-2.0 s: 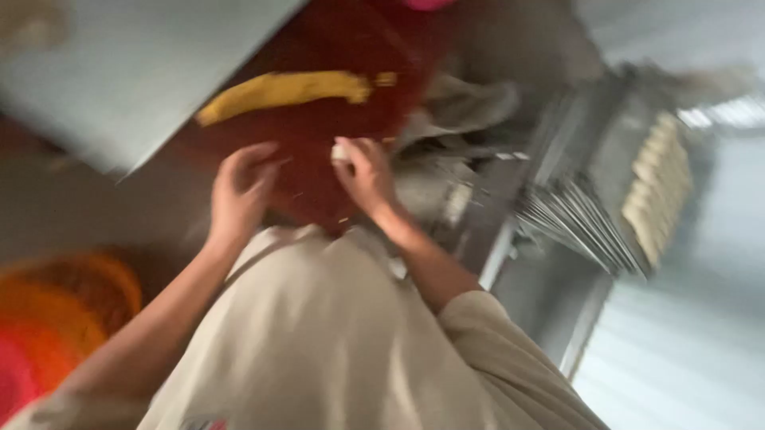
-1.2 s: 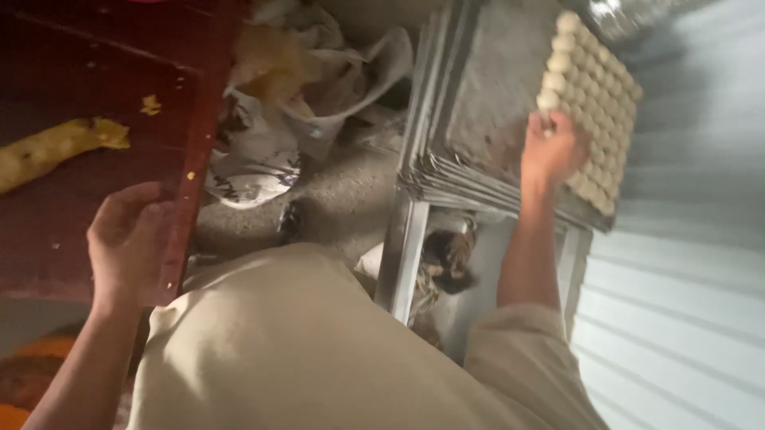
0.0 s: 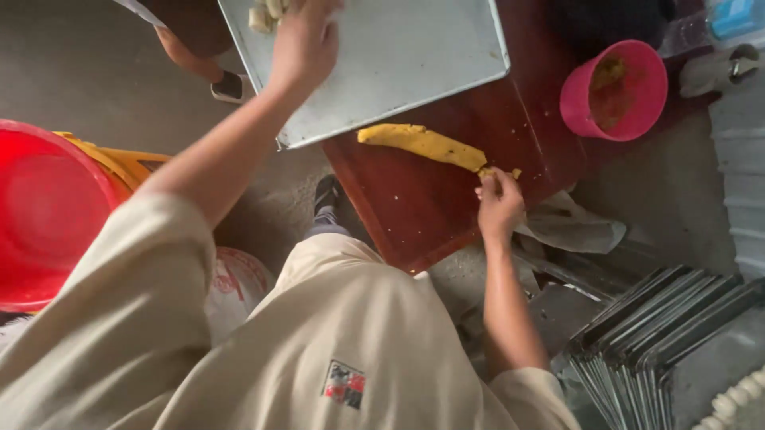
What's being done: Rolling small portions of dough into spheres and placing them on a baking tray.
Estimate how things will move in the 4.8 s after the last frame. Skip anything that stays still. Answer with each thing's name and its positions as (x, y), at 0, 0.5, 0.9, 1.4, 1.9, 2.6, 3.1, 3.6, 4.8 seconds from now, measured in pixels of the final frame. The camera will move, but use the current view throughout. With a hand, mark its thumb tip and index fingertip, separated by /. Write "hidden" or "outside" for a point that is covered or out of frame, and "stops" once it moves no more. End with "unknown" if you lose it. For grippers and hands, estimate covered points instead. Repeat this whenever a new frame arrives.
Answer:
white dough piece: hidden hidden (443, 221) hidden hidden (445, 236) (445, 236) hidden (501, 273)
yellow filling portion: (485, 174) (538, 194) (534, 225) (527, 260) (515, 251) (522, 255) (574, 252) hidden (503, 279)
right hand: (486, 177)/(491, 168) (545, 191)/(544, 179) (553, 211)/(537, 208) (542, 252)/(529, 247) (527, 253)/(520, 241) (520, 267)/(535, 250) (577, 249)/(573, 243) (570, 257)/(549, 284) (509, 283)/(512, 260)

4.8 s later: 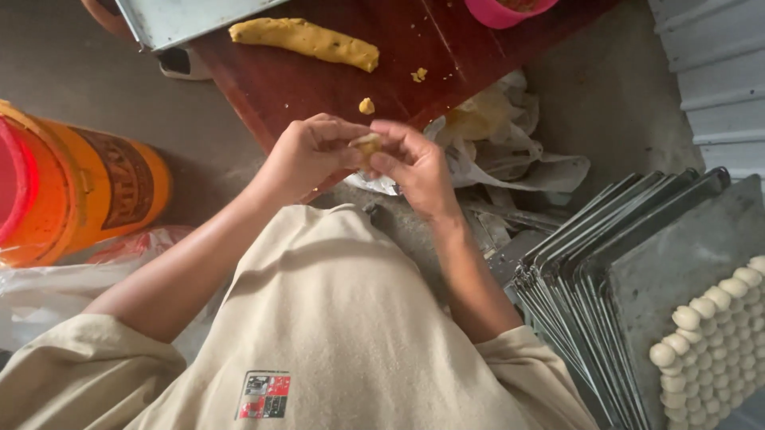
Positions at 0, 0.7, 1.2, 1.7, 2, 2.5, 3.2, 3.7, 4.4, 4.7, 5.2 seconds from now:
white dough piece: (365, 143) (355, 115) (365, 143) (370, 148) (353, 156) (347, 151) (395, 178) (359, 155) (333, 118) (343, 113) (445, 203)
yellow filling portion: (369, 152) (359, 136) (369, 152) hidden hidden hidden hidden hidden hidden hidden hidden
left hand: (362, 151)/(368, 133) (355, 120)/(357, 114) (361, 156)/(376, 125) (365, 160)/(366, 144) (346, 153)/(350, 147) (348, 158)/(349, 150) (388, 179)/(395, 169) (349, 154)/(347, 122) (294, 109)/(283, 73) (355, 132)/(357, 116) (437, 206)/(445, 163)
right hand: (375, 154)/(377, 128) (369, 130)/(372, 125) (388, 144)/(385, 133) (371, 166)/(375, 143) (362, 164)/(364, 134) (372, 157)/(371, 133) (414, 170)/(397, 162) (356, 170)/(367, 141) (331, 142)/(348, 113) (343, 139)/(362, 115) (420, 207)/(446, 189)

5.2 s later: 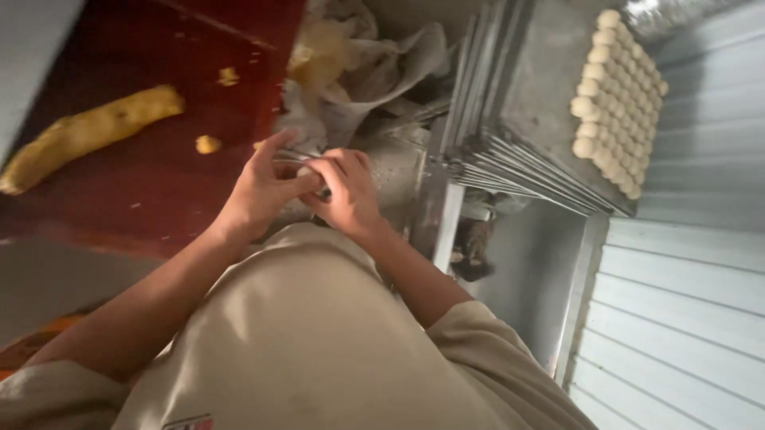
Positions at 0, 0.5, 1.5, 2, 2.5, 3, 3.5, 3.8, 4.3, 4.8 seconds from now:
white dough piece: (307, 177) (594, 141) stops
white dough piece: hidden hidden hidden hidden hidden outside outside (9, 229) (82, 219) (142, 210)
yellow filling portion: hidden hidden hidden hidden hidden hidden (134, 101) (153, 106) (222, 136) (276, 136)
left hand: (312, 179)/(296, 135) (397, 165)/(386, 135) (259, 167)/(253, 147) outside outside outside outside (12, 231)/(5, 219) (122, 205)/(104, 188) (152, 224)/(138, 202)
right hand: (302, 190)/(306, 161) (569, 141)/(594, 139) (349, 129)/(345, 108) (145, 125)/(130, 104) (172, 97)/(169, 97) (155, 102)/(158, 97) (130, 101)/(130, 93) (141, 94)/(141, 91) (211, 107)/(204, 112) (264, 91)/(264, 122)

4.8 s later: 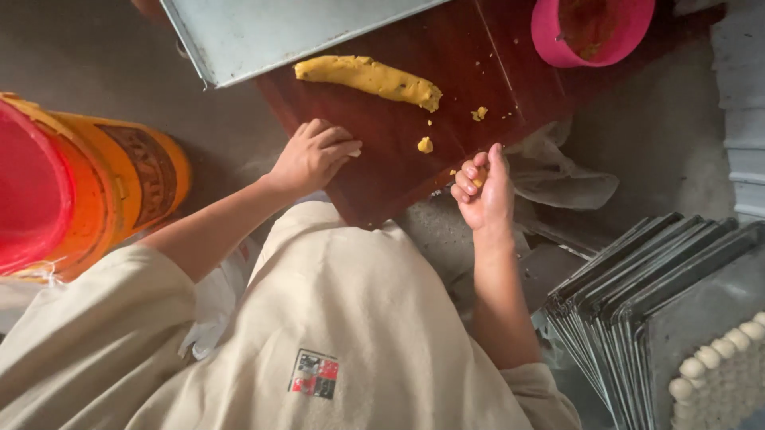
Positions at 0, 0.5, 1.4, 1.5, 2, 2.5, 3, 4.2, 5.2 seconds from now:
white dough piece: (354, 152) (357, 149) (362, 145) (362, 144) (380, 137) (455, 188) (497, 234) hidden (436, 222)
yellow filling portion: (478, 179) (500, 216) (489, 193) (475, 184) (400, 146) (452, 193) (493, 235) hidden hidden
left hand: (348, 164)/(358, 146) (412, 122)/(410, 70) (398, 113)/(408, 87) (363, 127)/(375, 106) (372, 132)/(379, 124) (450, 194)/(454, 185) (481, 251)/(508, 226) (450, 242)/(457, 229) (427, 235)/(441, 217)
right hand: (500, 146)/(481, 165) (525, 179)/(506, 200) (495, 196)/(493, 180) (483, 188)/(482, 169) (406, 159)/(409, 139) (458, 198)/(463, 189) (503, 235)/(505, 231) (455, 229)/(489, 201) (450, 196)/(426, 202)

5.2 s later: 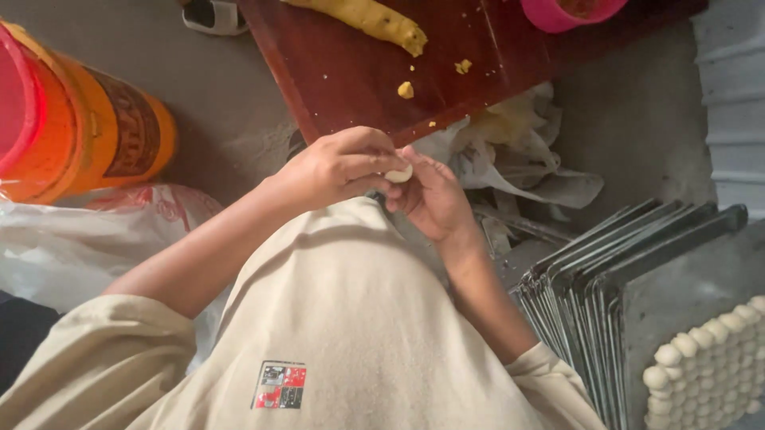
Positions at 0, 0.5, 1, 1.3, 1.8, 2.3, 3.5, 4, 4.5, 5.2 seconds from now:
white dough piece: (398, 172) (371, 129) (417, 145) (429, 154) (362, 129) (391, 123) (655, 369) stops
yellow filling portion: hidden hidden hidden hidden hidden hidden hidden hidden (360, 26) (448, 79)
left hand: (387, 185)/(402, 164) (356, 132)/(361, 129) (404, 139)/(407, 135) (417, 138)/(426, 115) (352, 127)/(335, 92) (345, 110)/(346, 84) (427, 158)/(432, 139) (285, 115)/(284, 96) outside outside
right hand: (417, 148)/(391, 153) (388, 118)/(370, 112) (432, 148)/(419, 128) (419, 167)/(436, 135) (358, 140)/(363, 106) (385, 136)/(396, 111) (663, 355)/(686, 367) (384, 58)/(407, 19) (355, 34)/(365, 9) (463, 69)/(460, 58)

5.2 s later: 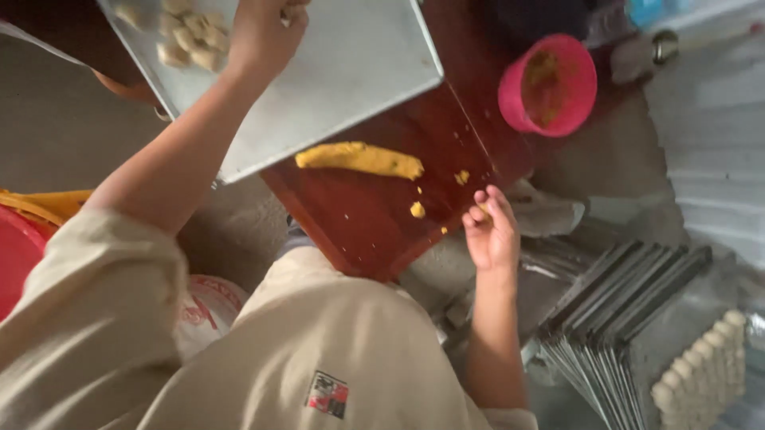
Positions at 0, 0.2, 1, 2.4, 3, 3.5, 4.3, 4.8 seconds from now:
white dough piece: (287, 17) hidden hidden hidden hidden hidden (408, 223) (433, 216)
yellow filling portion: (483, 209) (478, 235) hidden hidden hidden (516, 273) (534, 259) (470, 237)
left hand: (300, 22)/(297, 17) (356, 171)/(366, 158) (368, 220)/(371, 210) (380, 226)/(383, 214) (351, 234)/(356, 220) (407, 216)/(405, 191) (416, 179)/(421, 164) (433, 214)/(428, 202)
right hand: (495, 201)/(492, 193) (499, 199)/(483, 212) (392, 152)/(402, 192) (392, 162)/(411, 195) (396, 205)/(407, 228) (531, 243)/(516, 264) (551, 256)/(535, 245) (480, 242)/(477, 228)

